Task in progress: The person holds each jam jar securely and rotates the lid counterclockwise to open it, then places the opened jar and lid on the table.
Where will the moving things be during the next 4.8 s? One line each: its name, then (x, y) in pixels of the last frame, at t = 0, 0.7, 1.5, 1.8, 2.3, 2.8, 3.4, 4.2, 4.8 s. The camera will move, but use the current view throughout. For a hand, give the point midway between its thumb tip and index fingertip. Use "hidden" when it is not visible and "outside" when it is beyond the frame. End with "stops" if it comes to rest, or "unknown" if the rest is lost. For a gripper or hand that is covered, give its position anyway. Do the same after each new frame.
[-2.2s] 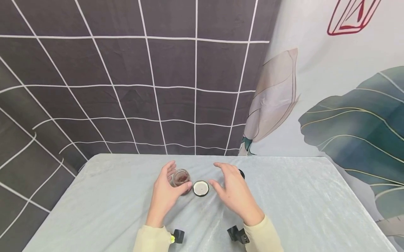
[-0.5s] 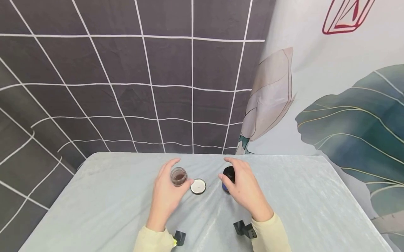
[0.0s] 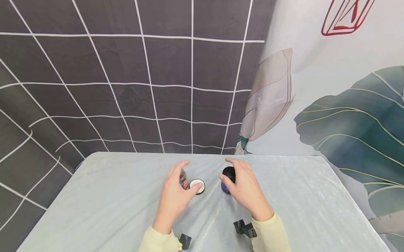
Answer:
left hand: (197, 173) (209, 176) (217, 178) (220, 179) (223, 180) (225, 181) (229, 182) stops

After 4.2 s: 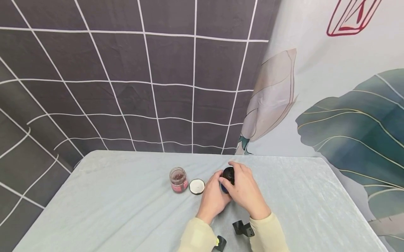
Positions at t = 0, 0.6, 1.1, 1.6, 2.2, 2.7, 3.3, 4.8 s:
blue-labeled glass jam jar: (227, 184) (226, 184) (226, 183) (226, 183) (225, 182) (223, 182) (221, 181) (218, 180)
left hand: (231, 182) (232, 181) (232, 181) (233, 180) (233, 180) (232, 179) (228, 178) (224, 177)

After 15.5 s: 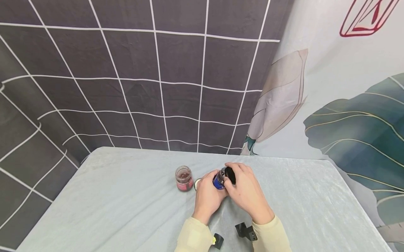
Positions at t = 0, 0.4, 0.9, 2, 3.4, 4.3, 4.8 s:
black jar lid with white lining: (231, 174) (232, 175) (233, 175) (237, 174) (241, 173) (242, 175) (244, 176)
right hand: (229, 172) (230, 171) (231, 171) (235, 170) (238, 170) (240, 173) (243, 174)

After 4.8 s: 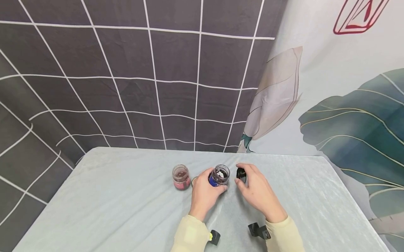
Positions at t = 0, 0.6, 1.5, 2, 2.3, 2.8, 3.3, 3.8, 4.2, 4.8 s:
black jar lid with white lining: (241, 174) (242, 176) (242, 176) (241, 177) (242, 177) (241, 178) (241, 179) (239, 179) (238, 180) (236, 182)

